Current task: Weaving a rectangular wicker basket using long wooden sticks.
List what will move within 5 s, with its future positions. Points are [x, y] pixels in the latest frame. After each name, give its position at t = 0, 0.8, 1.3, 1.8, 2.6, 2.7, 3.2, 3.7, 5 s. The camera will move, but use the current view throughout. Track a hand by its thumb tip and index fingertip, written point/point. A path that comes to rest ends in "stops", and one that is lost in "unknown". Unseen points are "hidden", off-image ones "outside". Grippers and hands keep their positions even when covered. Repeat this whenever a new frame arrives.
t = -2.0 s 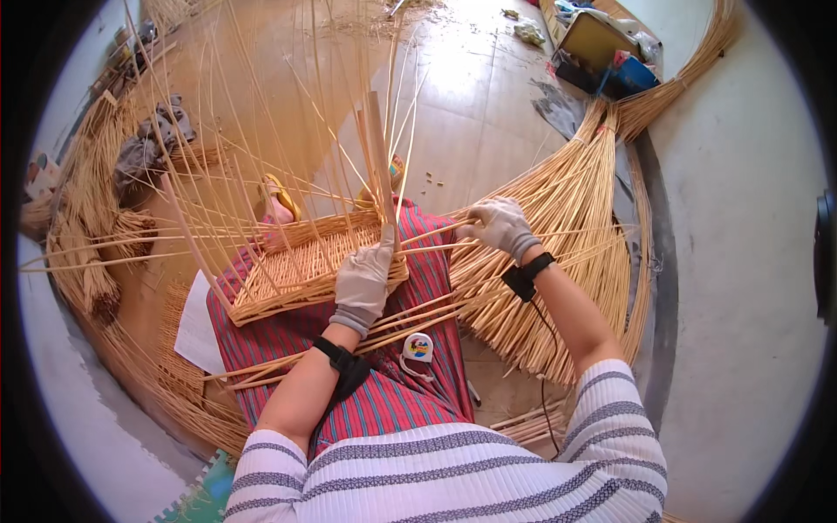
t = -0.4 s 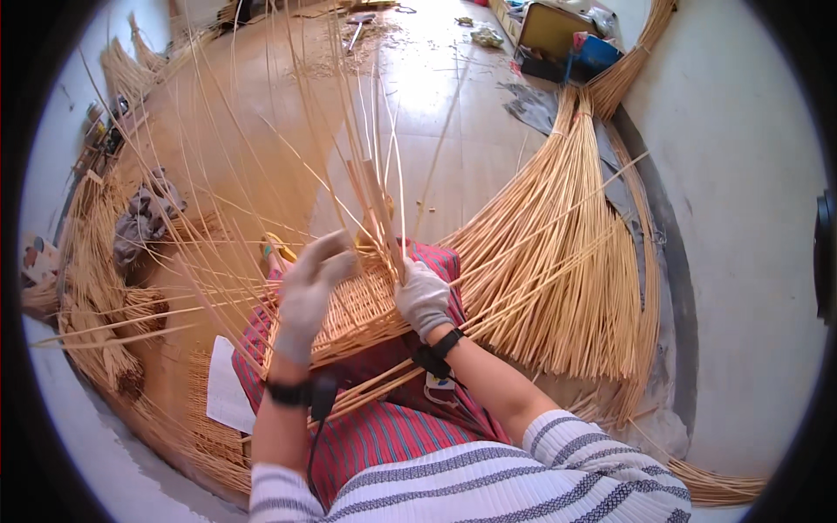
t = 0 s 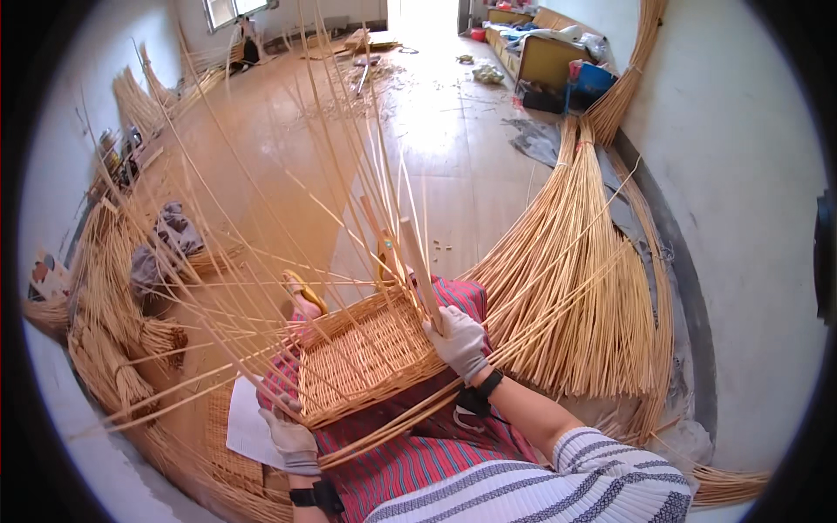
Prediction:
rectangular wicker basket: [366, 353] [354, 357] [355, 354] [361, 348] [361, 351] [361, 346] [367, 345] [366, 349] [349, 352]
long wicker strand: hidden [388, 409] [455, 336] [474, 315] [491, 296] [503, 293] [392, 246] [523, 302] [490, 290]
long wicker strand: hidden hidden [410, 395] [410, 395] [410, 395] [410, 395] [410, 395] [410, 395] [496, 301]
left hand: [259, 403]/[281, 392] [319, 419]/[316, 412] [326, 416]/[320, 409] [350, 365]/[355, 366] [365, 360]/[361, 363] [367, 356]/[360, 361] [400, 348]/[399, 351] [406, 348]/[396, 349] [305, 394]/[292, 379]
right hand: [426, 321]/[435, 312] [419, 389]/[411, 377] [437, 336]/[444, 334] [419, 345]/[424, 340] [434, 337]/[429, 334] [420, 349]/[417, 347] [422, 294]/[412, 283] [468, 312]/[474, 313] [414, 348]/[420, 348]

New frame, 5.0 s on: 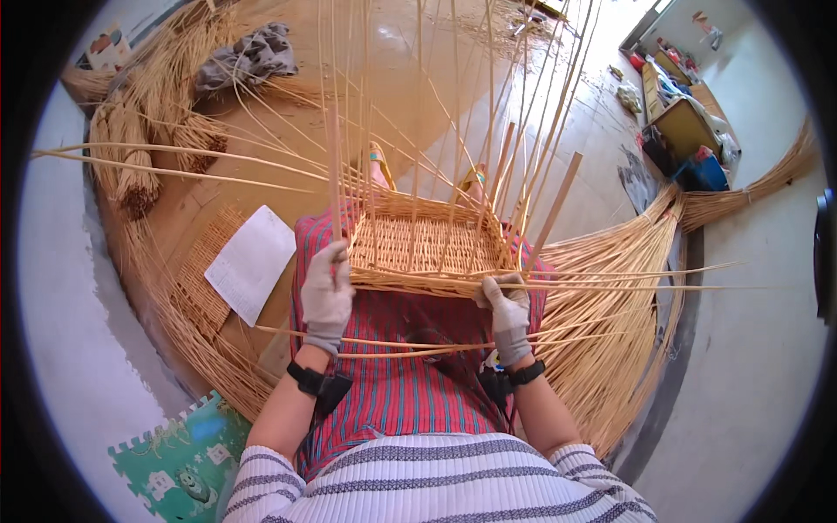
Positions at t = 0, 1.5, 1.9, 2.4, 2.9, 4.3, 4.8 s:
rectangular wicker basket: [425, 248] [441, 253] [427, 248] [460, 255] [433, 249] [440, 253] [445, 252]
long wicker strand: [575, 286] [600, 274] [591, 262] [616, 271] [614, 277] hidden hidden
long wicker strand: [432, 352] [432, 352] [432, 352] [432, 352] [432, 352] [390, 499] [412, 503]
left hand: [352, 264]/[347, 242] [437, 257]/[438, 267] [443, 264]/[437, 269] [456, 237]/[451, 214] [503, 263]/[495, 270] [303, 256]/[308, 228] [332, 253]/[344, 234]
right hand: [490, 281]/[494, 284] [518, 267]/[529, 264] [506, 238]/[510, 222] [554, 271]/[566, 268] [552, 217]/[575, 181] [280, 409]/[281, 388] [316, 374]/[313, 364]

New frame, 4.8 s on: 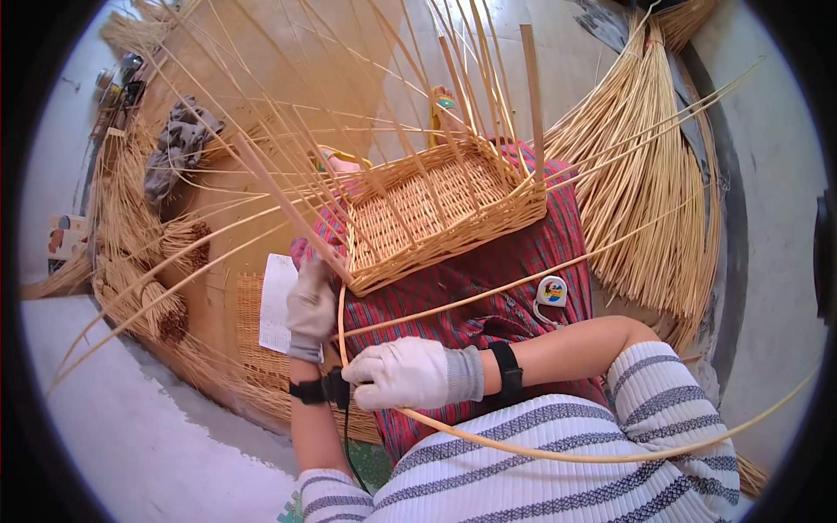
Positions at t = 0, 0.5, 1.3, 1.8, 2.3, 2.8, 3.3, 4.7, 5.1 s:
rectangular wicker basket: [438, 209] [437, 210] [419, 210] [429, 212] [442, 211] [451, 212] [432, 215] [428, 209] [433, 203]
long wicker strand: [536, 454] [496, 480] [541, 172] [536, 175] [252, 435] [323, 457] [465, 185] [560, 297] [324, 164]
left hand: [334, 276]/[335, 251] [299, 244]/[335, 261] [282, 274]/[307, 243] [300, 300]/[322, 258] [315, 349]/[311, 329] [293, 253]/[331, 274] [288, 264]/[334, 271] [393, 269]/[364, 267] [384, 261]/[360, 266]
right hand: [373, 404]/[366, 395] [378, 405]/[373, 397] [448, 222]/[463, 222] [440, 225]/[452, 220] [263, 431]/[258, 422] [345, 450]/[338, 439] [448, 195]/[436, 192] [450, 288]/[451, 278] [325, 209]/[291, 144]

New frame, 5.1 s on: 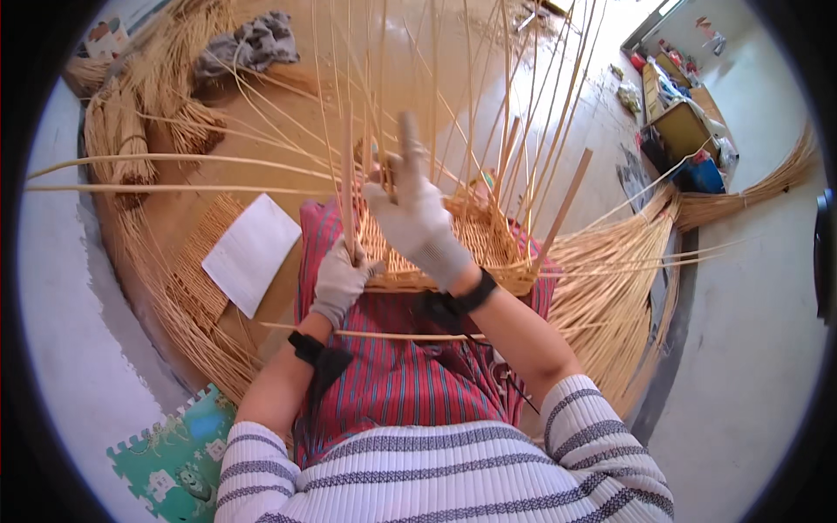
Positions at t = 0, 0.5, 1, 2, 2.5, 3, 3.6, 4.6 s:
rectangular wicker basket: [447, 242] [445, 246] [454, 247] [451, 246] [443, 248] [448, 253] [449, 249] [514, 297]
long wicker strand: [405, 157] [550, 280] [599, 266] [613, 264] [509, 153] [618, 234] [606, 284] hidden
left hand: [382, 262]/[360, 254] [382, 246]/[354, 255] [427, 255]/[427, 263] [439, 233]/[414, 219] [478, 253]/[466, 266] [487, 234]/[458, 206] [479, 290]/[504, 261] [520, 397]/[559, 382]
right hand: [386, 189]/[402, 125] [492, 279]/[489, 275] [530, 267]/[540, 264] [534, 270]/[532, 266] [517, 192]/[524, 158] [566, 263]/[563, 258] [554, 255]/[555, 265] [629, 232]/[630, 224]

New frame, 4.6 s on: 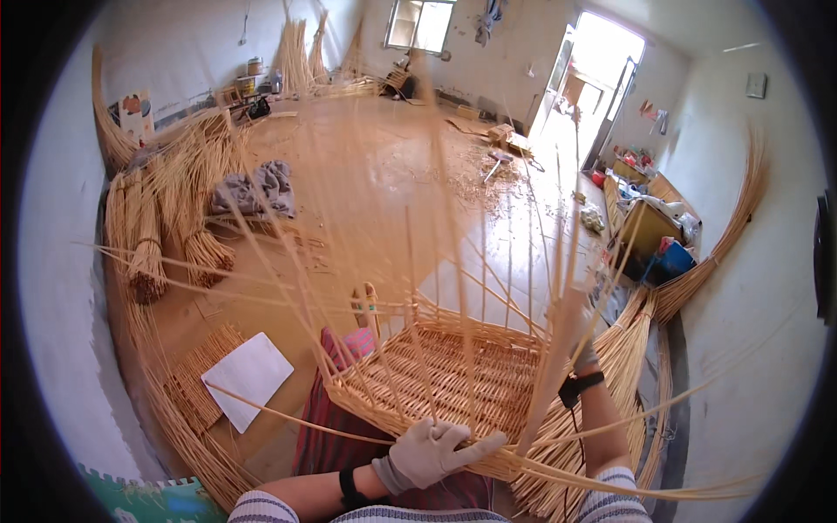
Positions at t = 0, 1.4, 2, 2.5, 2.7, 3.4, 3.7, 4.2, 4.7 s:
rectangular wicker basket: [451, 382] [408, 340] [411, 324] [422, 369] [424, 376] [421, 336] [422, 337] [421, 335] [427, 344]
left hand: [467, 459]/[498, 436] [353, 306]/[349, 305] [356, 288]/[346, 285] [358, 331]/[353, 325] [361, 345]/[352, 330] [367, 299]/[360, 295] [352, 309]/[350, 305] [358, 304]/[355, 300] [361, 313]/[357, 302]
right hand: [554, 311]/[556, 306] [473, 312]/[483, 314] [483, 304]/[490, 311] [505, 345]/[512, 350] [501, 358]/[510, 356] [413, 402]/[410, 396] [397, 406]/[395, 399] [379, 389]/[378, 382] [398, 389]/[397, 385]

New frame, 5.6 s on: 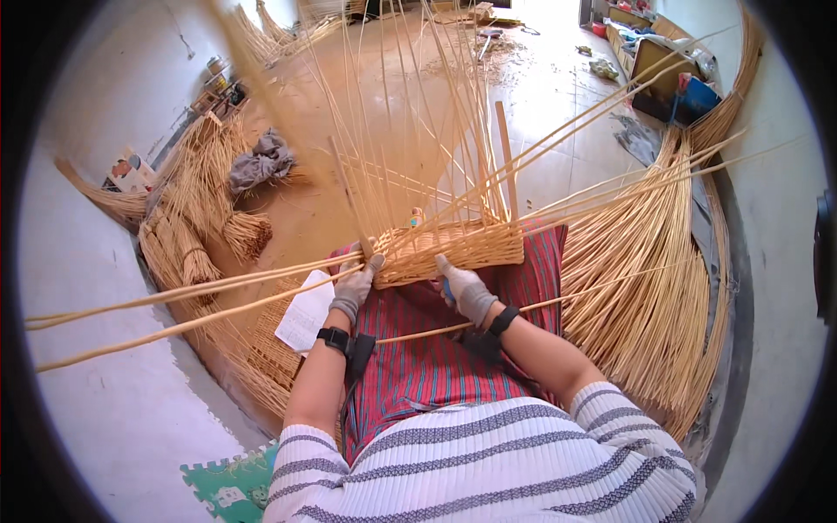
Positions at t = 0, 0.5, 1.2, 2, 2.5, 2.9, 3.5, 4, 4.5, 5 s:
small tape measure: [446, 288] [462, 294] [492, 305] [517, 208] [520, 211] [413, 135] [517, 113] [516, 117] [516, 114] hidden
left hand: [383, 258]/[369, 244] [383, 291]/[372, 275] [405, 284]/[403, 292] [356, 201]/[356, 191] [362, 204]/[360, 197] [336, 154]/[325, 139] [331, 155]/[333, 145] [334, 155]/[335, 147] [336, 165]/[326, 152] [362, 257]/[355, 240]
right hand: [441, 255]/[438, 279] [478, 337]/[469, 332] [481, 301]/[476, 311] [508, 208]/[512, 215] [511, 192]/[510, 199] [401, 139]/[408, 140] [513, 119]/[512, 112] [521, 128]/[499, 119] [524, 123]/[498, 115] [479, 347]/[473, 326]

